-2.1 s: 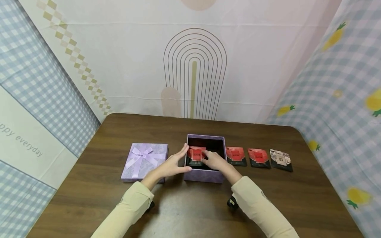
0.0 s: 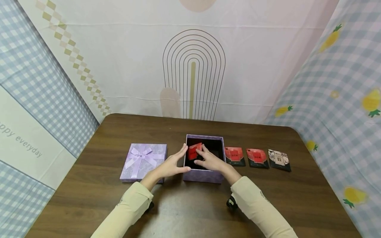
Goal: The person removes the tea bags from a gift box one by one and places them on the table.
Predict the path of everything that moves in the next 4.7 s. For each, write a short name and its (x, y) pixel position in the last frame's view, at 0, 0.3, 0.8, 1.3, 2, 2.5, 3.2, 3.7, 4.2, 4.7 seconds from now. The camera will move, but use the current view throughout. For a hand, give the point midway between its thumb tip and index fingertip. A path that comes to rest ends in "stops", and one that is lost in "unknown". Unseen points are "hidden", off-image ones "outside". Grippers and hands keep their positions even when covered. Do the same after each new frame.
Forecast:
red and black tea bag: (195, 153) (195, 153) (195, 155) (195, 156) (194, 155) (195, 153) (211, 152) (229, 158) (246, 166) (244, 179)
right hand: (197, 155) (197, 155) (198, 155) (198, 154) (194, 156) (197, 152) (216, 149) (236, 154) (252, 163) (250, 174)

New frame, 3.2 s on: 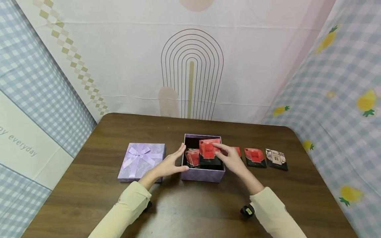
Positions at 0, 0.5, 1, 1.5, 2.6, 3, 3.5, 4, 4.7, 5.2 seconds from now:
red and black tea bag: (210, 151) (227, 157) (244, 164) (242, 176) (237, 177) (240, 175) stops
right hand: (215, 148) (234, 153) (250, 162) (247, 173) (243, 177) (241, 164) (223, 148) (206, 146) (196, 154) (197, 157)

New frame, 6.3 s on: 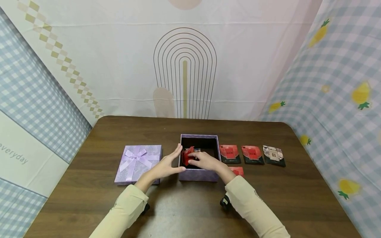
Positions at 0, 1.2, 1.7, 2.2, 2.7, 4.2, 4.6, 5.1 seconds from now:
red and black tea bag: (189, 156) (192, 145) (197, 143) (208, 147) (220, 149) (250, 168) (255, 174) (261, 179)
right hand: (190, 158) (195, 146) (201, 145) (211, 147) (225, 150) (253, 170) (259, 175) (265, 179)

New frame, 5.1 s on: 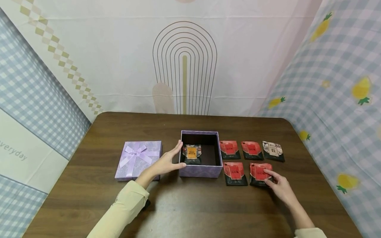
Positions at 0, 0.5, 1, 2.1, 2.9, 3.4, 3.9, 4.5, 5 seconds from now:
right hand: (265, 174) (263, 176) (265, 173) (230, 151) (206, 147) (194, 147) (196, 155) (194, 151) (190, 153)

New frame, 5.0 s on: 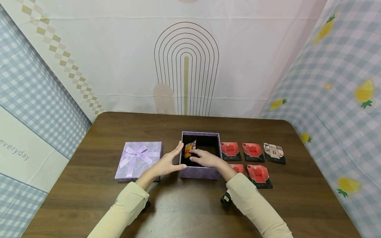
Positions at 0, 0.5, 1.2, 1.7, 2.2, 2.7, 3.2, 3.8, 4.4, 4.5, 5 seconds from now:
patterned tea bag with orange label: (190, 150) (190, 149) (191, 147) (192, 145) (194, 142) (197, 141) (208, 144) (227, 149) (250, 154) (252, 155) (266, 162)
right hand: (191, 154) (191, 153) (195, 149) (198, 144) (201, 140) (204, 139) (215, 142) (235, 147) (257, 152) (260, 154) (275, 160)

